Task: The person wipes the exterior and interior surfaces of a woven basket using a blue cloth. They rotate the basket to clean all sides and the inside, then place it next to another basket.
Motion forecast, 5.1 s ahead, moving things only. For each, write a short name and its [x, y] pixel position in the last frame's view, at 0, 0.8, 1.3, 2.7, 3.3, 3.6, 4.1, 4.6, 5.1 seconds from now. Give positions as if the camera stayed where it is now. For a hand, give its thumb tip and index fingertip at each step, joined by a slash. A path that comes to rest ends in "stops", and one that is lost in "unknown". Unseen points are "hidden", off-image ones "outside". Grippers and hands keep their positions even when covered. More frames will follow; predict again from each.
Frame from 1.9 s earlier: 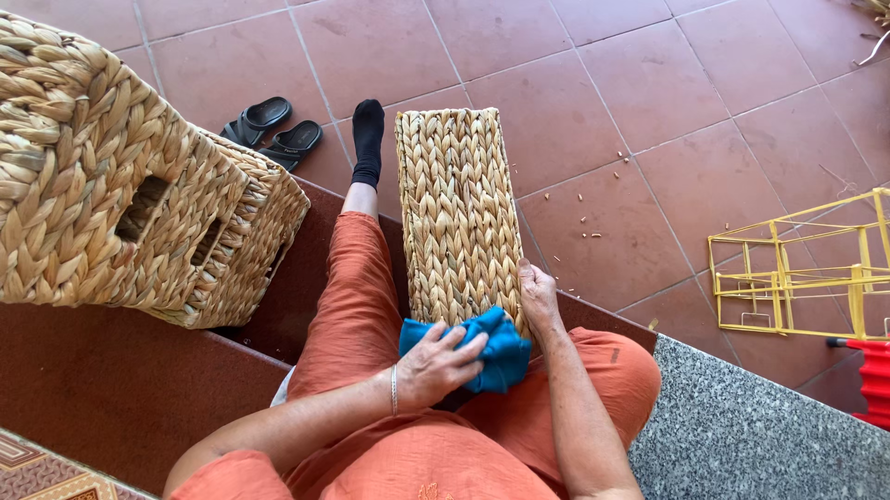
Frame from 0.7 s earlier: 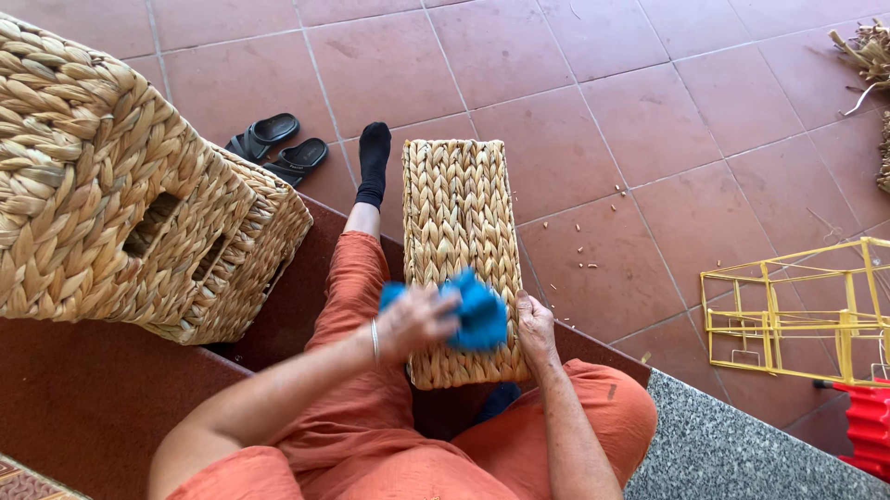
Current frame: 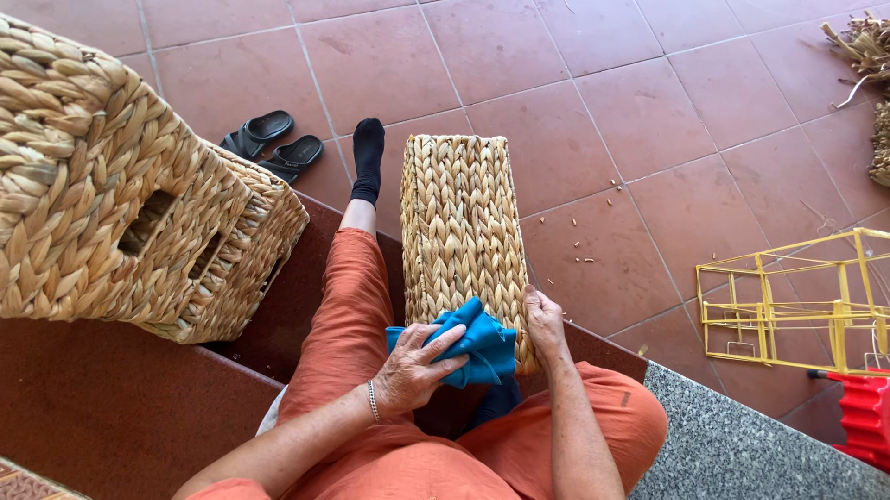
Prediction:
woven rectangular basket: [463, 250] [480, 237] [449, 246] [549, 322] [542, 321] [535, 319] [544, 323] [536, 314] [540, 313]
blue cloth: [470, 346] [426, 288] [385, 280] [550, 296] [430, 257] [612, 315] [484, 223] [635, 371] [417, 266]
left hand: [447, 375]/[463, 356] [428, 292]/[424, 277] [388, 253]/[394, 246] [528, 322]/[552, 307] [434, 264]/[429, 242] [585, 337]/[620, 323] [476, 231]/[485, 213] [602, 415]/[635, 398] [420, 285]/[420, 262]
right hand: [528, 284]/[513, 296] [524, 299]/[522, 293] [504, 232]/[492, 225] [678, 357]/[681, 354] [657, 364]/[656, 360] [659, 365]/[657, 360] [653, 365]/[657, 359] [651, 357]/[657, 351] [646, 354]/[654, 349]

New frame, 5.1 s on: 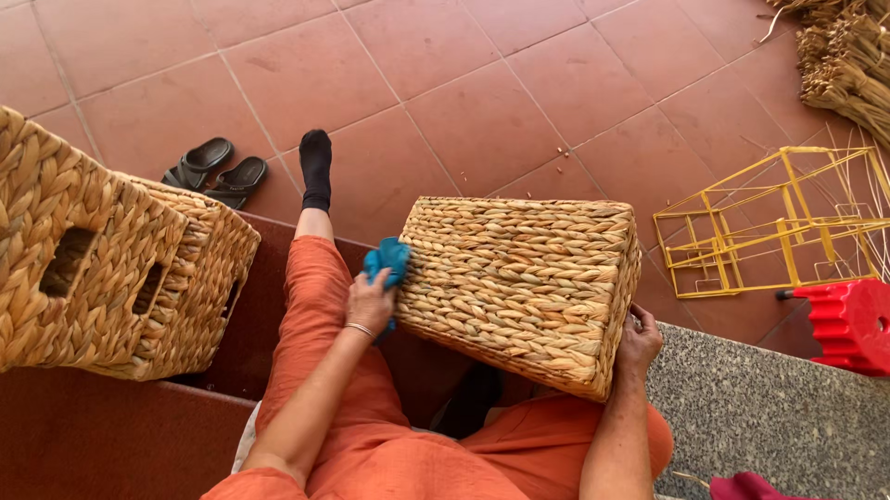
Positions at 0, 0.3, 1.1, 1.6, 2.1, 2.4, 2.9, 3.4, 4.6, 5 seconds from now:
woven rectangular basket: [517, 289] [516, 288] [517, 289] [518, 288] [516, 288] [514, 291] [512, 288] [516, 288] [497, 282] [499, 281]
blue cloth: [388, 267] [599, 331] [551, 302] [405, 250] [627, 332] [463, 211] [567, 319] [394, 261] [512, 316] [441, 292]
left hand: [394, 285]/[390, 262] [568, 377]/[600, 360] [524, 339]/[545, 321] [409, 263]/[403, 244] [582, 357]/[615, 338] [459, 218]/[458, 198] [530, 353]/[558, 331] [398, 278]/[396, 259] [490, 358]/[500, 336] [424, 318]/[430, 296]

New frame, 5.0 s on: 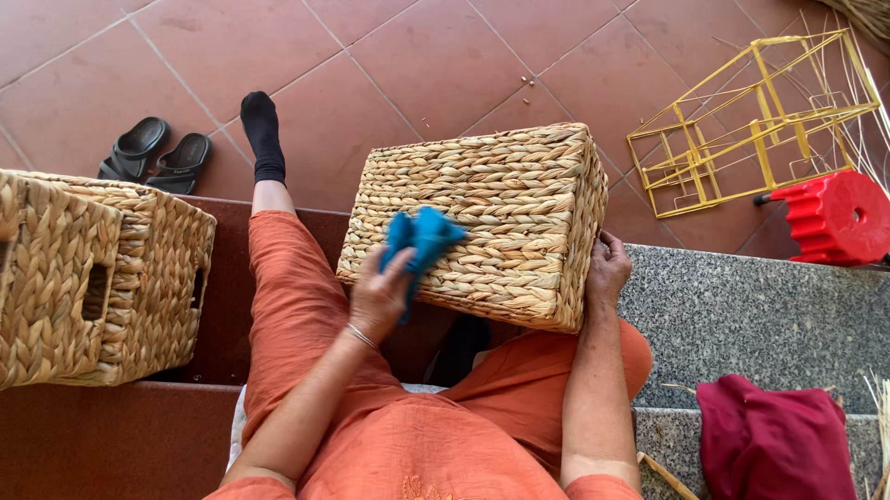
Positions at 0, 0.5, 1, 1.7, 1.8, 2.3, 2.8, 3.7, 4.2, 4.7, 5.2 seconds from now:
woven rectangular basket: [480, 225] [491, 224] [498, 226] [505, 230] [500, 228] [494, 228] [499, 229] [507, 226] [504, 223] [507, 219] [512, 217]
blue cloth: [421, 244] [546, 271] [369, 230] [408, 188] [374, 210] [613, 194] [370, 208] [368, 231] [493, 239] [451, 234] [389, 237]
left hand: [408, 274]/[410, 251] [513, 318]/[526, 296] [371, 244]/[363, 228] [402, 194]/[395, 179] [371, 206]/[356, 194] [589, 231]/[609, 206] [367, 217]/[361, 205] [371, 243]/[366, 223] [467, 270]/[476, 248] [447, 275]/[451, 250] [383, 253]/[379, 231]
right hand: [596, 235]/[598, 229] [607, 226]/[609, 223] [607, 226]/[609, 223] [610, 229]/[614, 225] [608, 229]/[612, 224] [614, 228]/[615, 223] [610, 232]/[614, 224] [610, 224]/[616, 219] stops

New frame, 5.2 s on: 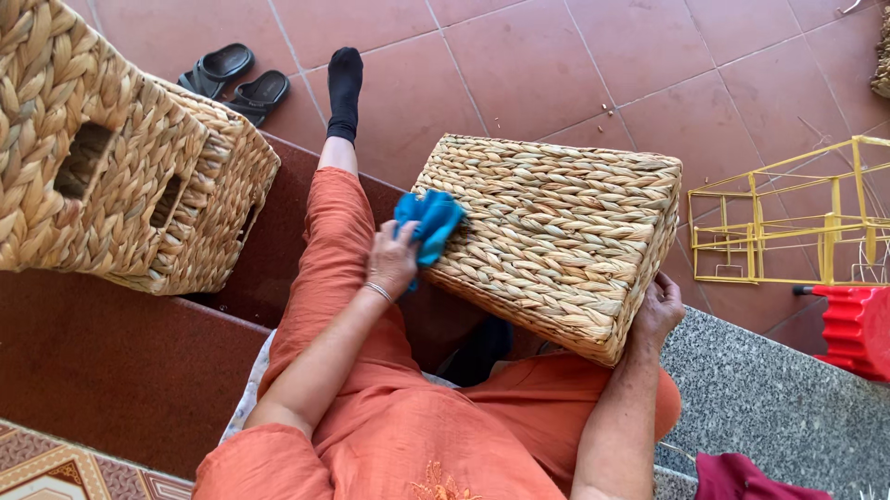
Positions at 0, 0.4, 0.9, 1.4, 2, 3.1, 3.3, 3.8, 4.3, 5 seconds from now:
woven rectangular basket: [548, 240] [545, 238] [551, 239] [527, 228] [536, 244] [528, 215] [520, 215] stops
blue cloth: [428, 226] [406, 218] [400, 188] [392, 186] [403, 168] [427, 185] [624, 169] [387, 192] [645, 167] [607, 177]
left hand: [417, 240]/[420, 218] [395, 212]/[384, 197] [381, 193]/[371, 178] [381, 184]/[370, 172] [403, 180]/[395, 159] [429, 191]/[425, 172] [581, 221]/[598, 183] [380, 193]/[375, 178] [602, 210]/[619, 173] [567, 225]/[580, 188]
right hand: [646, 271]/[655, 271] [647, 262]/[661, 257] [706, 289]/[680, 280] [646, 289]/[644, 289] [680, 304]/[641, 295] [630, 254]/[612, 252] [651, 257]/[628, 257] [635, 267]/[612, 267] [651, 268]/[620, 270] [648, 260]/[620, 274]

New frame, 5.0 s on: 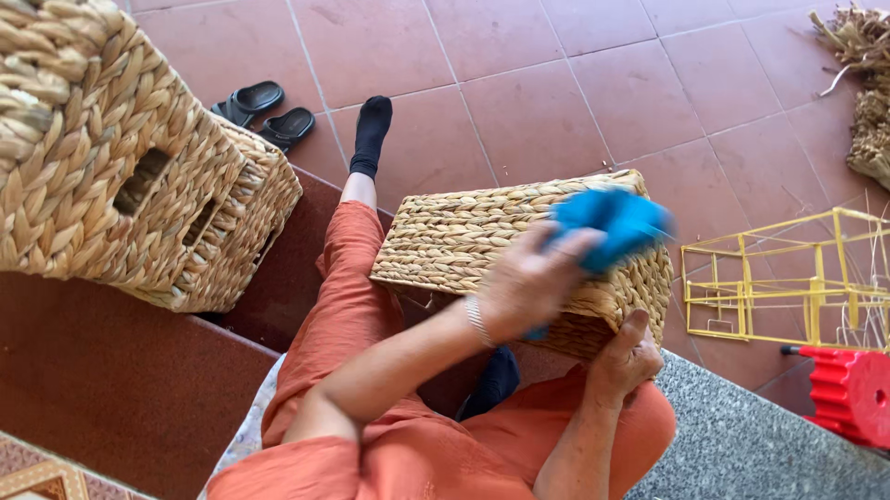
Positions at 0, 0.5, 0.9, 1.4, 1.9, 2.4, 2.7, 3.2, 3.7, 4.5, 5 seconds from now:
woven rectangular basket: [523, 258] [526, 259] [524, 257] [527, 259] [524, 255] [530, 255] [522, 256] [528, 256] [525, 261] [588, 318] [588, 324]
blue cloth: [609, 231] [387, 235] [580, 217] [393, 232] [630, 225] [395, 232] [612, 227] [381, 238] [596, 243] [507, 263] [511, 258]
left hand: [570, 273]/[585, 239] [385, 237]/[381, 221] [555, 258]/[561, 227] [388, 233]/[384, 217] [591, 262]/[602, 227] [389, 235]/[386, 220] [575, 255]/[582, 222] [375, 240]/[374, 224] [562, 259]/[572, 231] [498, 279]/[499, 253] [488, 258]/[485, 237]
right hand: [644, 311]/[617, 323] [633, 315]/[609, 309] [650, 313]/[623, 306] [634, 313]/[609, 314] [655, 312]/[627, 304] [636, 308]/[612, 307] [647, 306]/[620, 316] [634, 309]/[611, 306] [667, 321]/[640, 312] [703, 408]/[692, 372] [551, 331]/[539, 310]

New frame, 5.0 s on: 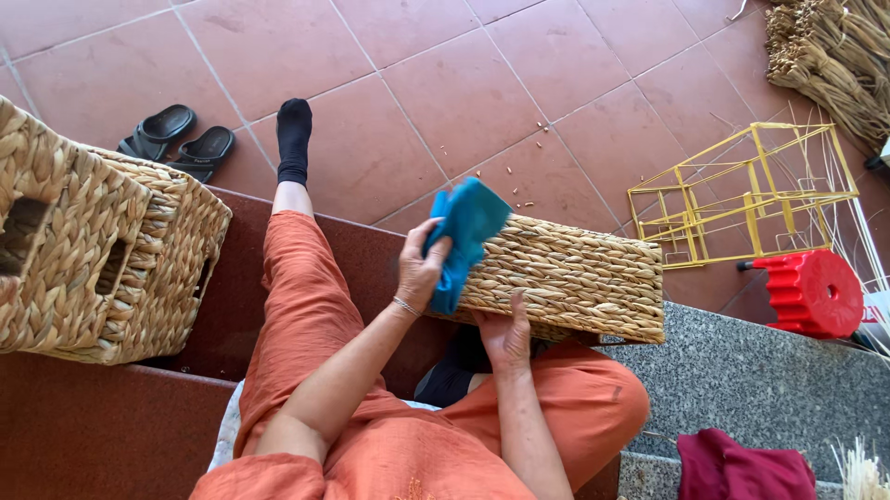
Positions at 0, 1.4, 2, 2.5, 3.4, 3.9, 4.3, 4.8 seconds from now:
woven rectangular basket: [553, 281] [422, 195] [465, 207] [438, 205] [445, 203] [438, 203] [450, 203] [442, 199]
blue cloth: [467, 233] [412, 189] [397, 142] [516, 197] [469, 160] [487, 198] [375, 143] [525, 241]
left hand: [445, 238]/[438, 218] [395, 225]/[391, 196] [402, 166]/[388, 130] [497, 249]/[509, 202] [440, 178]/[454, 144] [478, 249]/[481, 200] [370, 165]/[359, 137] [503, 287]/[526, 244]
right hand: [521, 295]/[507, 278] [580, 224]/[563, 238] [552, 155]/[542, 146] [541, 170]/[530, 155] [534, 166]/[528, 150] [535, 165]/[526, 152] [543, 166]/[534, 155] [539, 174]/[523, 167]

